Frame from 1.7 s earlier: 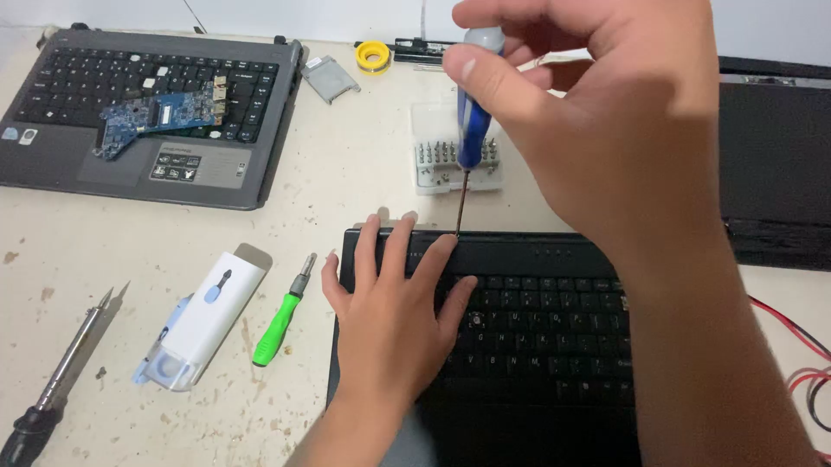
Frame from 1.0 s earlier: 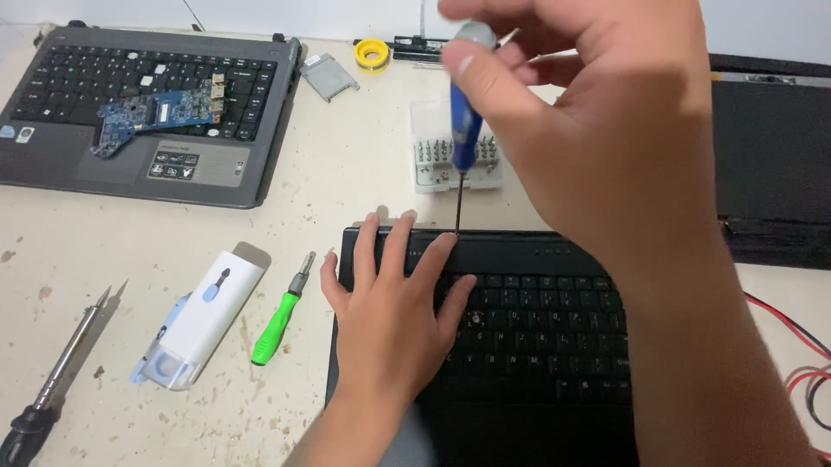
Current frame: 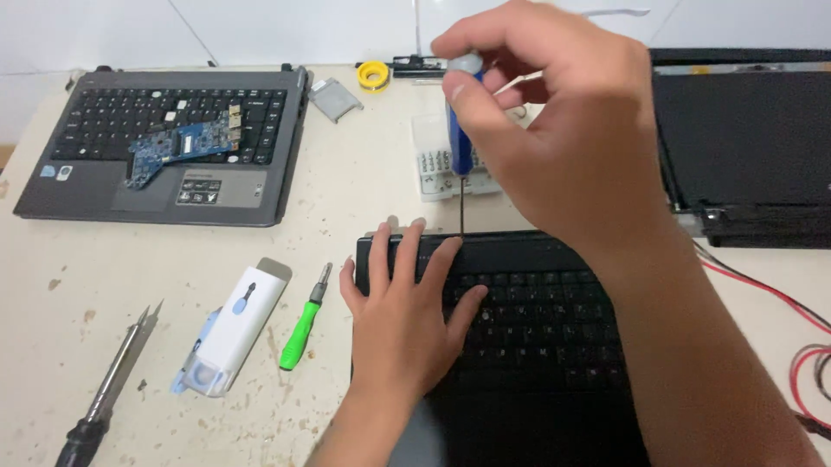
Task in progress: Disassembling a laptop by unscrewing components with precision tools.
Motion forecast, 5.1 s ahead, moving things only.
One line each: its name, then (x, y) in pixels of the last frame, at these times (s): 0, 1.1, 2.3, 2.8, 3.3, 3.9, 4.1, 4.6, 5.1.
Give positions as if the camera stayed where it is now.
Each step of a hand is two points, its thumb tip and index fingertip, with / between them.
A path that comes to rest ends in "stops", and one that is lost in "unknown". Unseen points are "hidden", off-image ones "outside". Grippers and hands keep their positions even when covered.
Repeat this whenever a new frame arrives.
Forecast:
blue-handled screwdriver: (461, 148) (471, 149) stops
right hand: (460, 65)/(441, 42) (481, 68)/(473, 40) (488, 47)/(469, 32) (495, 48)/(503, 33) (479, 49)/(492, 33) (471, 55)/(490, 34) (457, 63)/(472, 33) (486, 52)/(472, 29) (465, 68)/(463, 34)

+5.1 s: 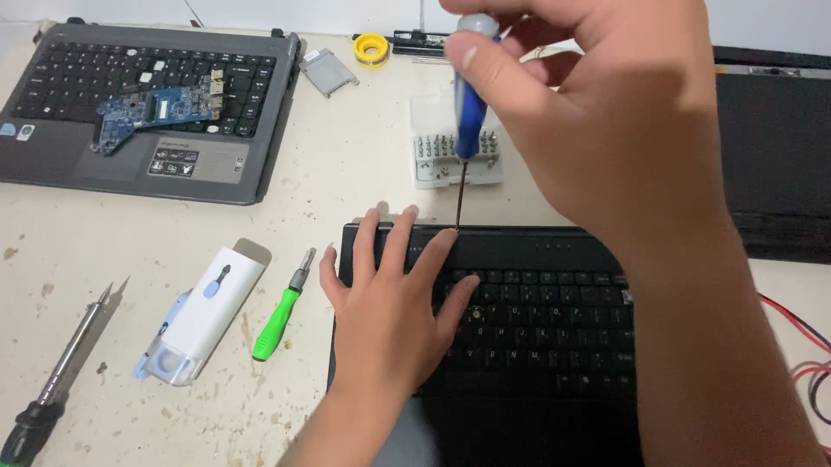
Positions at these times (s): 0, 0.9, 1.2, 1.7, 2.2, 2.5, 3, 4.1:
right hand: (466, 39)/outside (462, 24)/outside (470, 26)/outside (462, 27)/(511, 5) (495, 6)/outside (499, 14)/(502, 2) (483, 15)/(499, 7) (469, 10)/(507, 40)

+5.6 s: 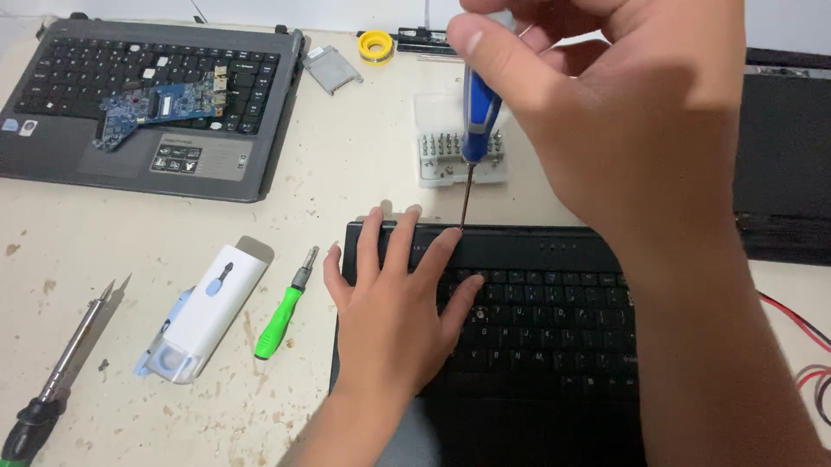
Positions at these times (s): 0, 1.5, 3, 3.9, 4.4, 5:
right hand: (470, 14)/(494, 16) (462, 31)/(497, 17) (502, 19)/(513, 7) (487, 10)/(509, 16) (476, 23)/(507, 9) (474, 27)/outside

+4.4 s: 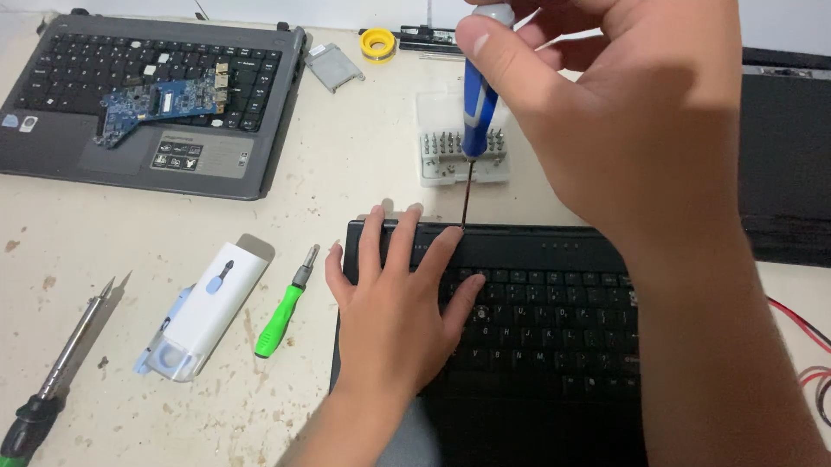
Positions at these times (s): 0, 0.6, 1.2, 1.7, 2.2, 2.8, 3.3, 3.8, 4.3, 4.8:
right hand: (481, 20)/(512, 5) (479, 23)/outside (469, 33)/outside (482, 36)/outside (468, 37)/(468, 9) (498, 31)/outside (456, 48)/(467, 8) (464, 40)/(464, 4) (496, 20)/(490, 1) (476, 28)/outside

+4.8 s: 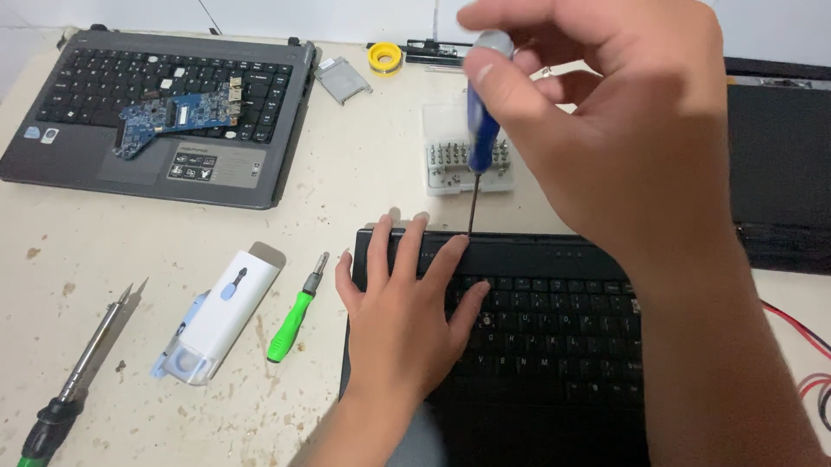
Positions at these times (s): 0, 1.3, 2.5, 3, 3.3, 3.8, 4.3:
right hand: (482, 47)/(482, 14) (462, 61)/(464, 36) (469, 48)/(475, 25) (469, 49)/(475, 27) (471, 51)/(473, 29) (478, 50)/(480, 28) (498, 47)/(489, 24)

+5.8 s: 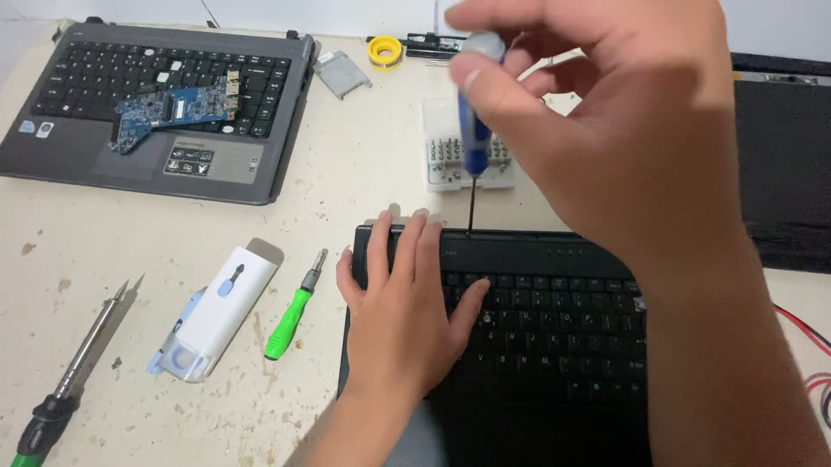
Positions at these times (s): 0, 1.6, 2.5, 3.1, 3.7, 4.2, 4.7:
blue-handled screwdriver: (476, 140) (479, 142) (486, 142) (496, 151) (505, 157) (484, 157) (481, 159)
left hand: (482, 285)/(433, 222) (481, 285)/(433, 226) (481, 284)/(433, 225) (481, 286)/(433, 229) (480, 286)/(433, 228) (479, 285)/(444, 230) (479, 286)/(458, 239)
right hand: (469, 50)/(468, 13) (480, 37)/(483, 21) (491, 40)/(509, 17) (552, 70)/(575, 45) (543, 73)/(570, 48) (539, 73)/(566, 48) (537, 77)/(563, 53)

